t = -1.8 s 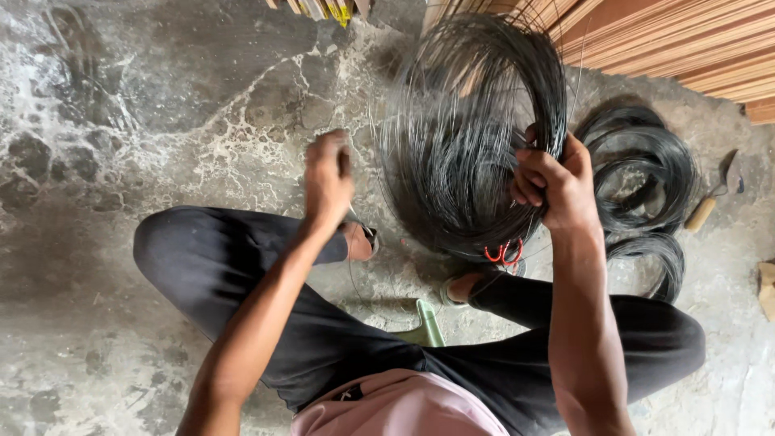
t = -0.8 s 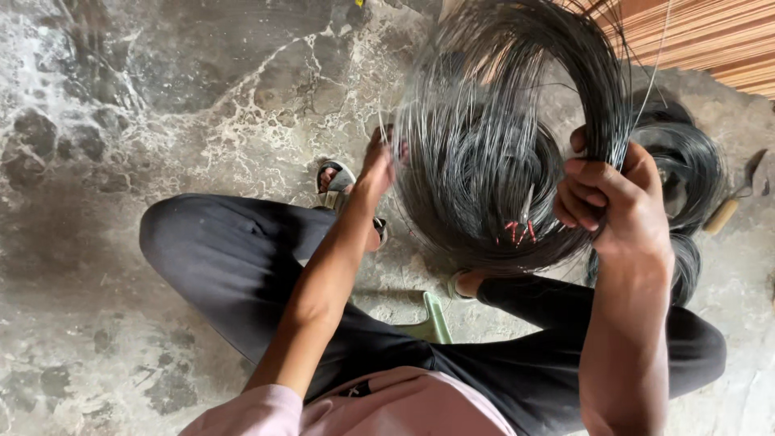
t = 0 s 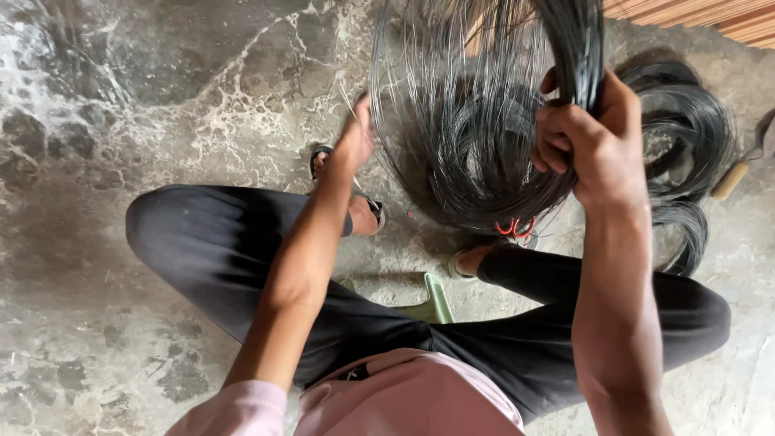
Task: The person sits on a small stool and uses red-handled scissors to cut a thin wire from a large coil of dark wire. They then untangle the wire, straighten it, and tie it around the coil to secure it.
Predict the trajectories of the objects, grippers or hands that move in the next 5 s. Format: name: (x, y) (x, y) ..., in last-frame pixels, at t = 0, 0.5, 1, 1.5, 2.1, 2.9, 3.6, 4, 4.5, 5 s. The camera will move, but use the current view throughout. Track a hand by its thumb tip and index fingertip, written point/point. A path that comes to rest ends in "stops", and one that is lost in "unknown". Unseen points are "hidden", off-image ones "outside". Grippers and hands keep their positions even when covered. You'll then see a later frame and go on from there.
coil of thin dark wire: (487, 91) (476, 92) (505, 114) (520, 110) (514, 113) (456, 124) (417, 130) (406, 125) (419, 115) (450, 123)
left hand: (365, 98)/(374, 101) (513, 229)/(504, 156) (466, 261)/(449, 238) (493, 256)/(504, 241) (506, 238)/(526, 218) (521, 127)/(525, 128) (493, 121)/(492, 115) (467, 92)/(464, 104) (453, 103)/(444, 118) (479, 133)/(481, 130)
right hand: (545, 124)/(548, 101) (512, 94)/(531, 101) (554, 98)/(570, 115) (577, 99)/(569, 105) (544, 131)/(557, 128) (480, 201)/(492, 190) (506, 168)/(498, 158) (466, 261)/(462, 258) (508, 213)/(516, 206) (456, 161)/(435, 161)

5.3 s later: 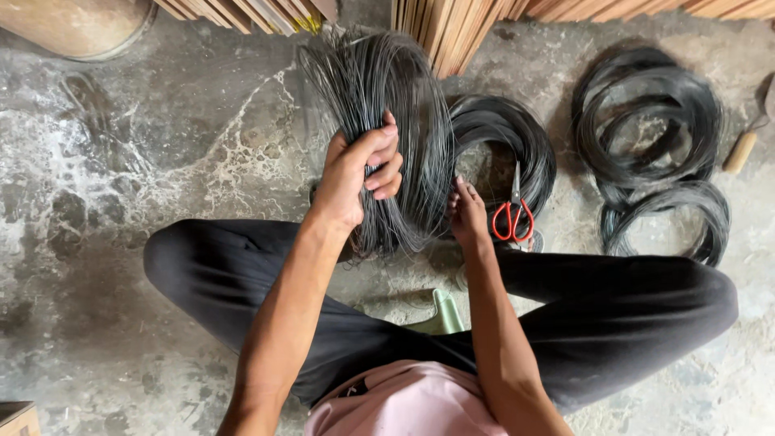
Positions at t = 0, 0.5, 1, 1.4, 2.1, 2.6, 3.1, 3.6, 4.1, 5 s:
coil of thin dark wire: (381, 143) (377, 151) (384, 154) (396, 158) (422, 153) (424, 153) (423, 158) (407, 168) (397, 175) (371, 151)
left hand: (397, 138)/(399, 135) (453, 148)/(450, 151) (425, 152)/(418, 152) (295, 152)/(304, 144) (298, 147)/(299, 134) (319, 131)/(325, 123) (302, 149)/(305, 143) (434, 153)/(445, 146) (438, 131)/(442, 175) (427, 169)/(395, 156)
right hand: (459, 185)/(457, 198) (474, 171)/(468, 149) (423, 190)/(428, 193) (447, 199)/(457, 197) (470, 185)/(477, 183) (474, 185)/(483, 181) (461, 172)/(468, 169) (433, 183)/(445, 178) (459, 156)/(438, 187) (585, 90)/(558, 128)

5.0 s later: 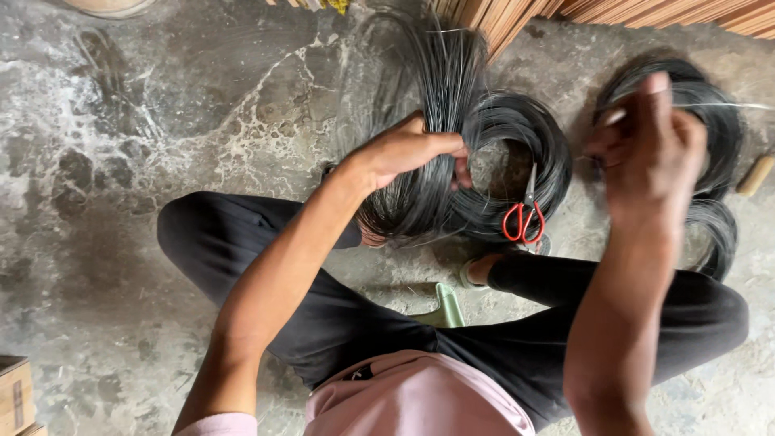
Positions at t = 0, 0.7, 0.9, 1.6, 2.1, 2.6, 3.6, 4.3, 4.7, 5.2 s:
coil of thin dark wire: (409, 133) (398, 141) (397, 137) (392, 157) (394, 141) (400, 133) (469, 139) (391, 156) (388, 129) (377, 132)
left hand: (468, 157)/(431, 141) (438, 156)/(437, 186) (434, 157)/(431, 183) (427, 164)/(416, 183) (413, 157)/(398, 173) (423, 174)/(408, 194) (486, 228)/(466, 220) (356, 215)/(359, 212) (333, 150)/(337, 149) (334, 144)/(341, 141)
right hand: (653, 88)/(614, 126) (707, 101)/(681, 126) (751, 99)/(716, 115) (691, 98)/(677, 106) (624, 149)/(603, 149) (474, 203)/(469, 198) (450, 148)/(448, 148) (429, 154)/(433, 149) (479, 154)/(478, 153) (458, 160)/(457, 160)

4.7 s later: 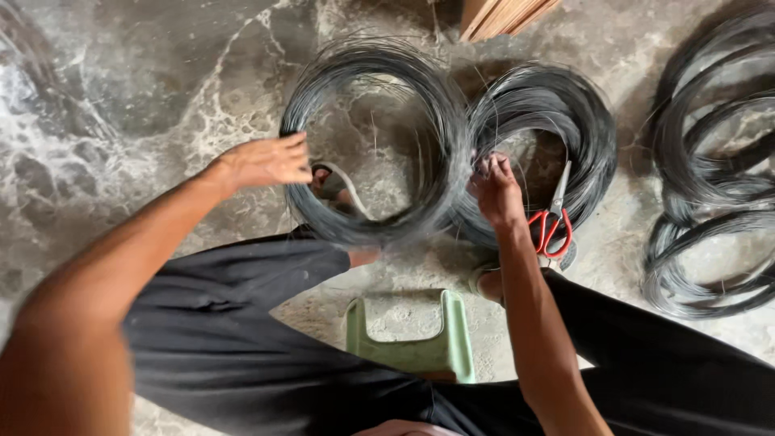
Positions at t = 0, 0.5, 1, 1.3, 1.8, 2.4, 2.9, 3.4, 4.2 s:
coil of thin dark wire: (375, 143) (367, 125) (368, 126) (368, 126) (372, 127) (371, 130) (366, 123) (350, 119) (375, 132)
left hand: (304, 177)/(308, 180) (314, 147)/(323, 141) (373, 114)/(383, 130) (433, 138)/(398, 132) (451, 196)/(406, 138) (439, 185)/(402, 150) (426, 174)/(412, 163) (384, 163)/(375, 142) (401, 193)/(400, 194)
right hand: (496, 165)/(494, 164) (468, 176)/(467, 175) (467, 168)/(467, 166) (449, 157)/(449, 155) (441, 153)/(439, 153) (439, 171)/(436, 167) (455, 187)/(449, 186) (426, 205)/(417, 208) (371, 136)/(372, 141)

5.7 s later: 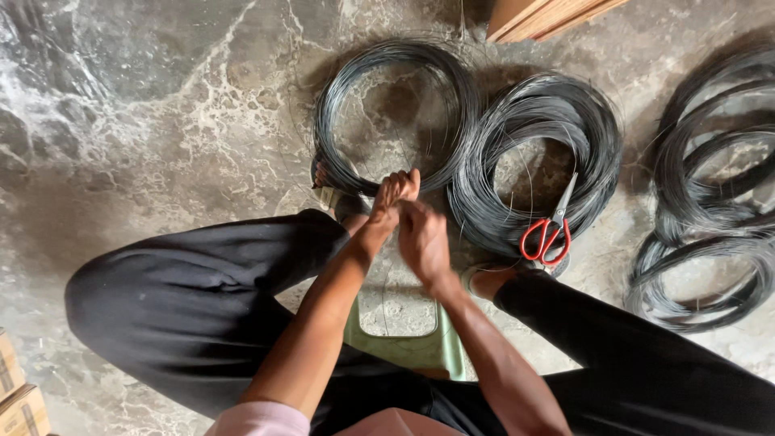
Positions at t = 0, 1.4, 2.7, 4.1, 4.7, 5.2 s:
coil of thin dark wire: (396, 119) (384, 111) (384, 104) (383, 110) (392, 108) (394, 119)
left hand: (411, 184)/(412, 182) (400, 177)/(396, 181) (405, 187)/(399, 171) (418, 185)/(400, 175) (412, 168)/(412, 142) (417, 183)/(417, 164)
right hand: (405, 213)/(396, 213) (366, 97)/(364, 97) (394, 184)/(388, 185) (413, 209)/(420, 190) (444, 180)/(443, 194) (422, 195)/(417, 213)

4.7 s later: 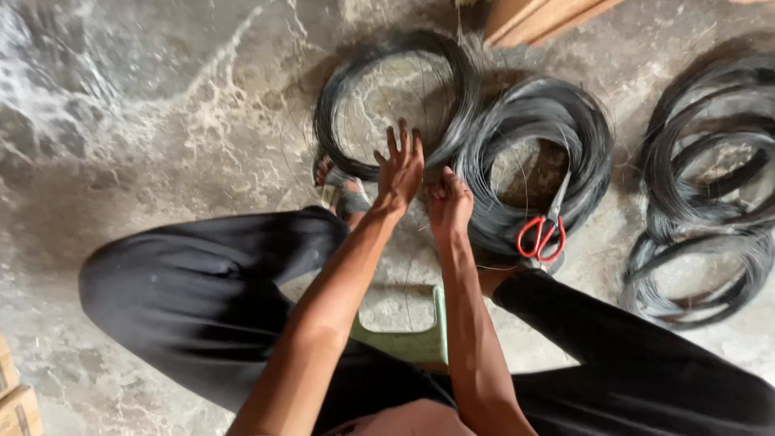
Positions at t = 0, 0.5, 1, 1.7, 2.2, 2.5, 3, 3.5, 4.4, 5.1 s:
coil of thin dark wire: (397, 107) (399, 118) (401, 118) (396, 121) (391, 118) (388, 120) (392, 116) (393, 116) (395, 115) (411, 121)
left hand: (416, 165)/(416, 140) (420, 179)/(420, 161) (435, 183)/(427, 189) (430, 196)/(423, 173) (406, 188)/(406, 180) (407, 189)/(406, 178) (417, 188)/(414, 178) (413, 188)/(412, 181) (414, 187)/(415, 173) (443, 192)/(444, 180)
right hand: (447, 175)/(446, 188) (425, 190)/(420, 207) (411, 165)/(408, 166) (405, 160)/(405, 139) (441, 202)/(442, 208) (410, 202)/(400, 197) (416, 206)/(412, 208) (431, 195)/(431, 171) (418, 171)/(423, 167) (463, 179)/(464, 187)

